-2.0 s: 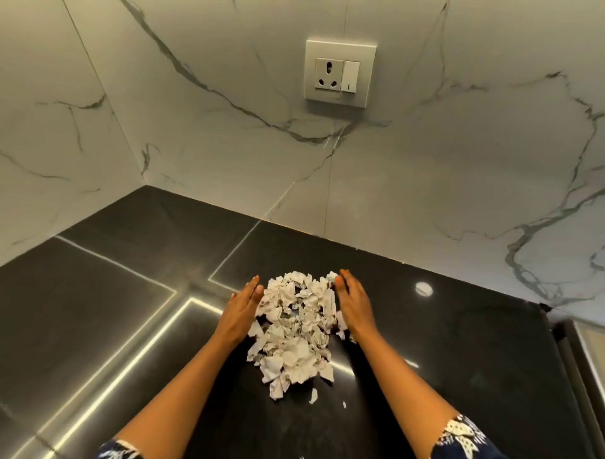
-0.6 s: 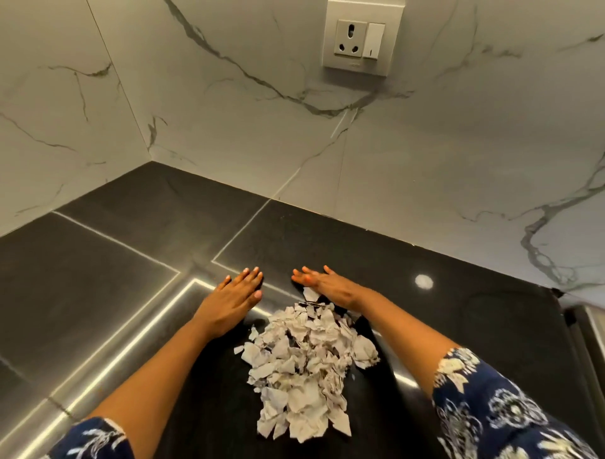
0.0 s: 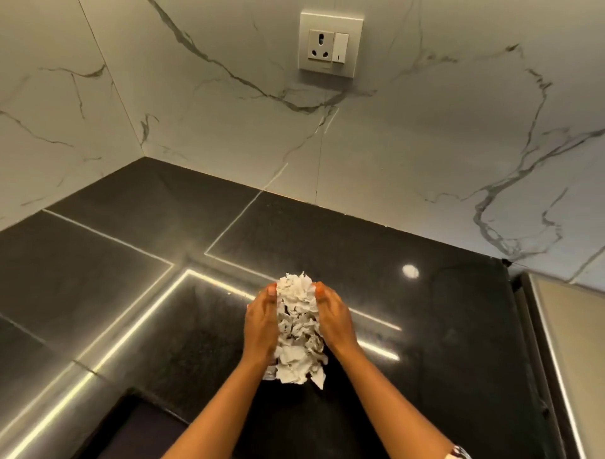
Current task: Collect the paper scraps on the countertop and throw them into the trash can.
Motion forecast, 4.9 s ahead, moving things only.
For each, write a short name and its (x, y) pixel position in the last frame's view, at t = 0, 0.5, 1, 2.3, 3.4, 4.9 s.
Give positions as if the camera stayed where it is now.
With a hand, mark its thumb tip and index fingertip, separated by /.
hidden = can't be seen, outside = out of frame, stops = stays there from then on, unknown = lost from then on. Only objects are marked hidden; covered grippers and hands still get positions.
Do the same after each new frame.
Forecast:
large bunch of white paper scraps: (298, 322) (299, 283) (291, 258) outside hidden hidden
medium bunch of white paper scraps: hidden (303, 360) (303, 360) (303, 360) (303, 360) (279, 320)
left hand: (272, 286)/(282, 281) (275, 264)/(289, 256) (261, 242)/(274, 233) outside outside (258, 302)/(263, 282)
right hand: (317, 283)/(310, 282) (316, 264)/(302, 265) (311, 239)/(295, 234) outside outside (288, 287)/(275, 284)

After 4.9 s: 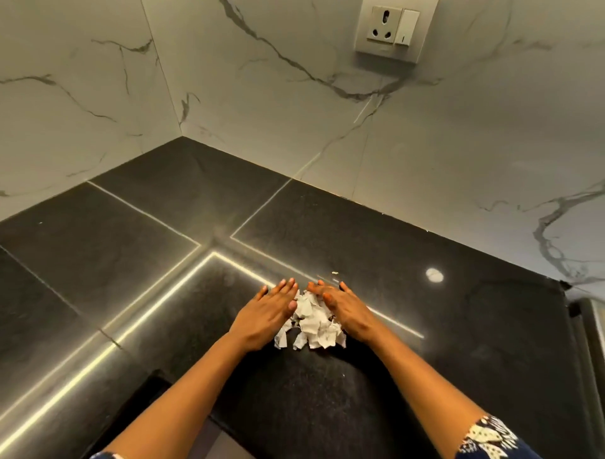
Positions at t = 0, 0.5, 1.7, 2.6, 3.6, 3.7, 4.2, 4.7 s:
medium bunch of white paper scraps: (311, 323) (313, 318) (329, 300) outside hidden hidden hidden hidden
left hand: (292, 303)/(295, 279) (293, 282)/(308, 283) (281, 280)/(316, 266) outside outside outside (251, 395)/(221, 361) (298, 325)/(291, 285)
right hand: (324, 290)/(307, 283) (337, 284)/(319, 284) (377, 274)/(341, 273) outside outside outside (311, 456)/(303, 371) (347, 278)/(349, 259)

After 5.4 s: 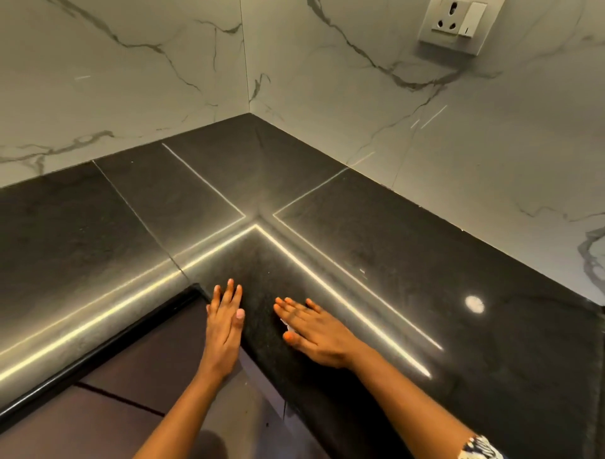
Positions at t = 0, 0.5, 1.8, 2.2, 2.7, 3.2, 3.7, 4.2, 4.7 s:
small bunch of white paper scraps: (286, 326) (291, 328) (255, 370) (265, 380) (266, 382) (263, 394) outside hidden hidden
left hand: (241, 308)/(238, 284) (212, 364)/(231, 333) (224, 382)/(233, 350) (231, 393)/(241, 358) (234, 397)/(243, 359) (229, 406)/(241, 374) outside outside outside
right hand: (285, 335)/(274, 302) (287, 334)/(293, 298) (292, 337)/(263, 318) (300, 414)/(286, 355) (278, 415)/(254, 368) (291, 372)/(257, 358) (182, 455)/outside outside outside

